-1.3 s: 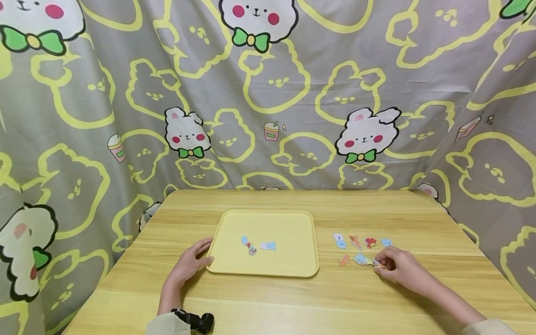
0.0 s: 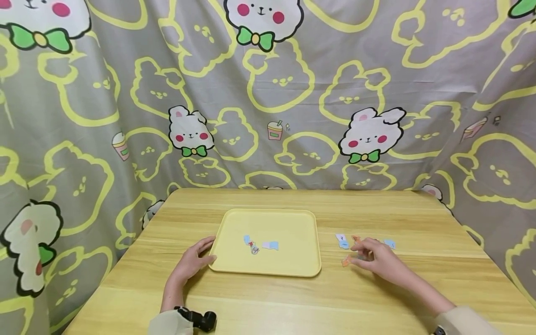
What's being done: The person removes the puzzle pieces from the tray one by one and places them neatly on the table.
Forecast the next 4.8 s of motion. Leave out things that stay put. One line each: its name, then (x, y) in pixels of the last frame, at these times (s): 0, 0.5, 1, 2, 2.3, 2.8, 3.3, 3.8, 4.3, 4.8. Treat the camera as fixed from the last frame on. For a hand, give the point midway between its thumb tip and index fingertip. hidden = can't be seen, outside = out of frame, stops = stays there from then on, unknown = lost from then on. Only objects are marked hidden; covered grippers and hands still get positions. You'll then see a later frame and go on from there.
right hand: (353, 259) (330, 253) (307, 249) (276, 248) (275, 249) (274, 250) (274, 250) (271, 246) (271, 243) (279, 242)

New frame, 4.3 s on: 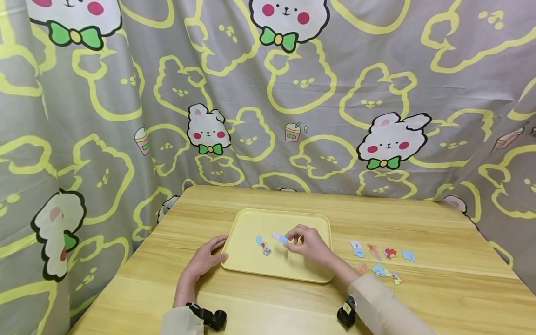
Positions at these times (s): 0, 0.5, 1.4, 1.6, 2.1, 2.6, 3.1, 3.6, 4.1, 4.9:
long pink and blue puzzle piece: (281, 238) (287, 238) (311, 241) (317, 241) (332, 244) (352, 247) (369, 250) (389, 256) (409, 265) (411, 271)
right hand: (285, 245) (293, 245) (316, 248) (322, 248) (336, 251) (358, 255) (377, 259) (399, 265) (418, 274) (420, 280)

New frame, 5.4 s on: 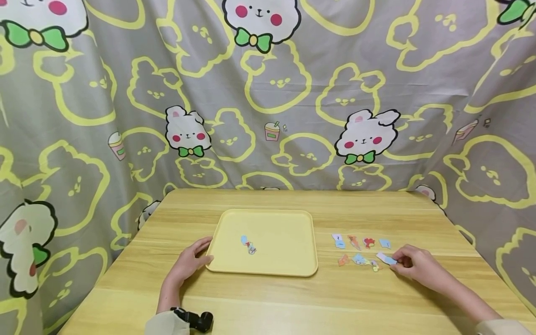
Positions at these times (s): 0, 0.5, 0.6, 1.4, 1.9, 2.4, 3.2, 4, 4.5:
right hand: (395, 267) (394, 267) (393, 267) (369, 256) (348, 253) (328, 249) (296, 250) (268, 253) (255, 251)

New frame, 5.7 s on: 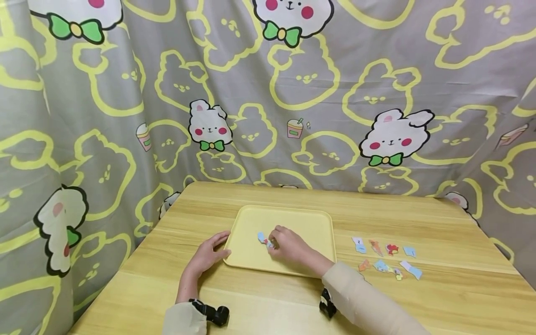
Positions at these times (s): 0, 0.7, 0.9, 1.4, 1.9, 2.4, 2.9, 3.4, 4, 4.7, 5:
long blue and red patterned puzzle piece: (265, 241) (269, 226) (271, 228) (276, 229) (289, 229) (306, 229) (323, 231) (341, 234) (366, 238) (403, 248) (413, 251)
right hand: (270, 247) (272, 235) (273, 235) (278, 237) (293, 237) (309, 238) (327, 240) (345, 242) (372, 249) (410, 258) (421, 263)

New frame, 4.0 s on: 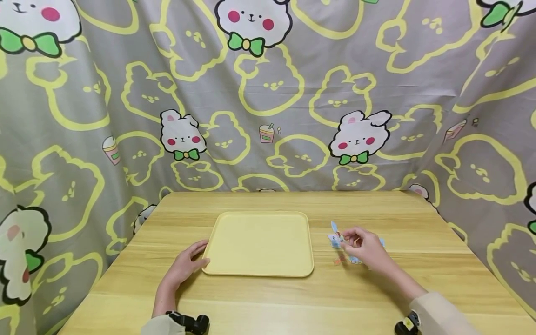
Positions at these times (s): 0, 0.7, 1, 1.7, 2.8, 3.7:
long blue and red patterned puzzle piece: (338, 234) (371, 240) (380, 242) (399, 250) (400, 257) (400, 258)
right hand: (343, 243) (378, 248) (387, 251) (406, 261) (408, 268) (405, 269)

